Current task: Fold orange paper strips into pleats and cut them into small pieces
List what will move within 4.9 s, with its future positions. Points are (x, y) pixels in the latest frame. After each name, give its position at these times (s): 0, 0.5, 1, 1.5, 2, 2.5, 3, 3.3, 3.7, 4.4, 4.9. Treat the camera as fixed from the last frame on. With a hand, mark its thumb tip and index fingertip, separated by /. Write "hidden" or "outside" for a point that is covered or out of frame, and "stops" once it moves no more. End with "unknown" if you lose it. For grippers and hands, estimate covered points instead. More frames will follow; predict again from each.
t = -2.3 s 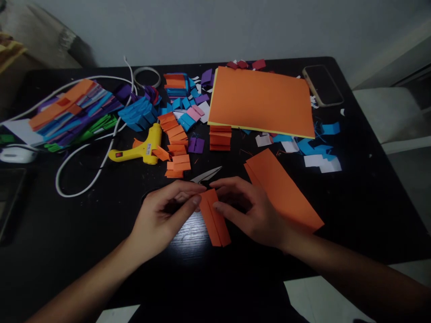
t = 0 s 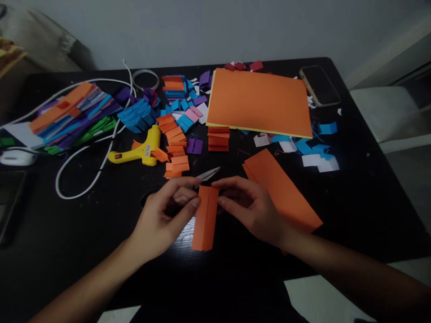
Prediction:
pleated orange paper strip: (205, 219) (204, 221) (209, 226) (208, 233) (214, 237) (210, 237) (209, 237) (211, 243) (217, 247) (208, 236) (217, 240)
left hand: (197, 199)/(202, 184) (198, 200)/(209, 190) (204, 205)/(213, 190) (203, 206)/(212, 200) (200, 207)/(208, 202) (203, 207)/(209, 204) (202, 207)/(209, 202) (194, 223)/(220, 217) (199, 224)/(211, 215) (199, 224)/(207, 213) (202, 224)/(206, 214)
right hand: (215, 201)/(212, 188) (212, 212)/(208, 193) (211, 206)/(209, 193) (212, 210)/(210, 204) (211, 208)/(211, 203) (214, 208)/(211, 206) (213, 209)/(211, 205) (209, 213)/(205, 203) (209, 215)/(205, 207) (209, 214)/(208, 210) (210, 211)/(206, 209)

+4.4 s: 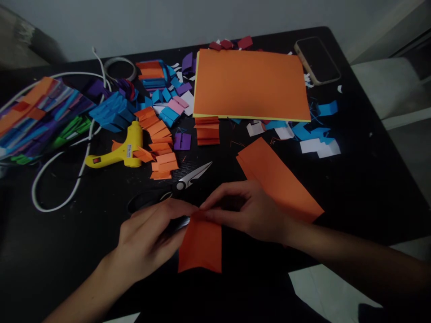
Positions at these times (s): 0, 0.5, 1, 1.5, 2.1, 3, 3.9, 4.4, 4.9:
pleated orange paper strip: (201, 240) (211, 243) (216, 255) (219, 253) (213, 239) (207, 232) (203, 234) (200, 234) (204, 236)
left hand: (191, 227)/(198, 214) (195, 226)/(197, 216) (187, 222)/(201, 224) (184, 221)/(201, 225) (194, 213)/(197, 215) (201, 211)/(197, 215) (199, 211)/(195, 214) (199, 207)/(196, 208) (199, 206)/(197, 209)
right hand: (201, 216)/(200, 211) (202, 211)/(198, 210) (202, 218)/(198, 214) (200, 229)/(199, 220) (205, 209)/(200, 205) (203, 211)/(200, 204) (199, 214)/(197, 205) (199, 219)/(194, 203) (199, 216)/(193, 202)

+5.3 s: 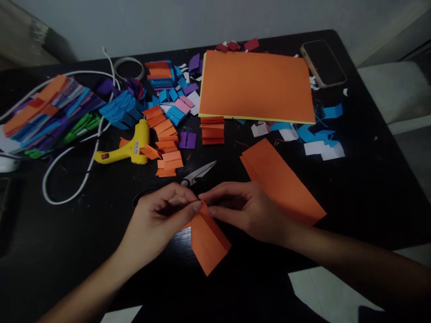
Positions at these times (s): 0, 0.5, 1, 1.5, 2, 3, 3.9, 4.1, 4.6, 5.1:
pleated orange paper strip: (207, 234) (205, 237) (210, 231) (207, 234) (210, 235) (209, 234) (216, 224) (214, 223) (207, 223) (203, 203)
left hand: (202, 204)/(200, 207) (202, 204)/(198, 209) (199, 204)/(201, 209) (201, 208)/(202, 214) (202, 206)/(203, 214) (195, 202)/(197, 209) (194, 210)/(200, 203) (193, 203)/(200, 197) (195, 201)/(208, 207) (203, 211)/(197, 201)
right hand: (204, 212)/(198, 200) (204, 208)/(199, 202) (205, 207)/(202, 197) (203, 212)/(203, 203) (203, 207)/(205, 208) (210, 196)/(200, 200) (206, 198)/(207, 193) (207, 197)/(210, 191) (207, 197)/(209, 191) (214, 200)/(199, 186)

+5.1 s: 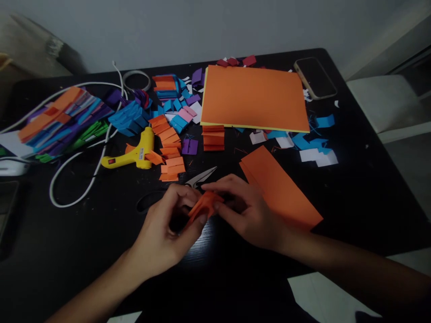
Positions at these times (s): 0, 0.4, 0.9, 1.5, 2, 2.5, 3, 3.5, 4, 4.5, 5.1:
pleated orange paper strip: (204, 207) (206, 214) (202, 211) (201, 202) (200, 203) (192, 196) (196, 184) (195, 181) (203, 183) (206, 182) (211, 182)
left hand: (204, 215)/(199, 205) (203, 223)/(205, 214) (194, 206)/(201, 205) (188, 201)/(198, 199) (197, 201)/(194, 199) (190, 193)/(179, 177) (201, 204)/(199, 210) (200, 203)/(199, 207) (199, 204)/(201, 206) (203, 206)/(205, 213) (202, 205)/(204, 213)
right hand: (215, 205)/(201, 191) (215, 207)/(208, 208) (211, 205)/(207, 203) (212, 192)/(209, 186) (212, 194)/(210, 192) (209, 206)/(208, 192) (211, 201)/(207, 197) (211, 204)/(203, 189) (210, 207)/(209, 203) (210, 206)/(212, 205) (210, 208)/(211, 210)

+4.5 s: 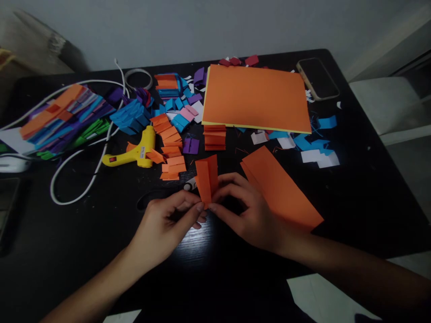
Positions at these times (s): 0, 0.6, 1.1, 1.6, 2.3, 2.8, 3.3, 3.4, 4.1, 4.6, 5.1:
pleated orange paper strip: (207, 181) (212, 182) (213, 182) (214, 186) (223, 183) (218, 192) (218, 231) (219, 233) (214, 244) (211, 244) (208, 249)
left hand: (203, 206)/(205, 212) (202, 204)/(204, 212) (204, 203)/(205, 203) (208, 204)/(201, 197) (206, 208)/(205, 198) (198, 200)/(201, 191) (199, 204)/(202, 199) (200, 203)/(202, 203) (201, 208)/(204, 209) (202, 209)/(204, 210) (204, 212)/(198, 198)
right hand: (211, 205)/(213, 204) (210, 208)/(212, 210) (214, 206)/(207, 208) (212, 208)/(206, 210) (210, 208)/(210, 209) (221, 214)/(219, 211) (211, 205)/(206, 198) (210, 206)/(206, 200) (207, 210)/(209, 202) (206, 209)/(208, 201) (214, 219)/(200, 219)

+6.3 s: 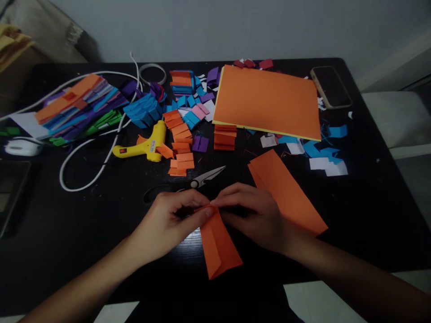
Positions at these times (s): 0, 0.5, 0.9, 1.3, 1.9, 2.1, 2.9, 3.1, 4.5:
pleated orange paper strip: (218, 240) (213, 252) (204, 245) (217, 242) (224, 228) (223, 228) (222, 227) (221, 227) (218, 228)
left hand: (212, 207)/(214, 213) (209, 214)/(213, 220) (209, 209)/(214, 215) (206, 207)/(209, 213) (206, 206)/(205, 213) (207, 207)/(208, 213) (206, 208)/(211, 212) (211, 208)/(212, 210) (207, 206)/(211, 208)
right hand: (216, 213)/(210, 208) (214, 219)/(206, 212) (213, 219)/(209, 209) (216, 210)/(209, 199) (210, 219)/(211, 202) (210, 216)/(212, 204) (213, 207)/(213, 203) (214, 207)/(214, 203) (214, 209)/(213, 208)

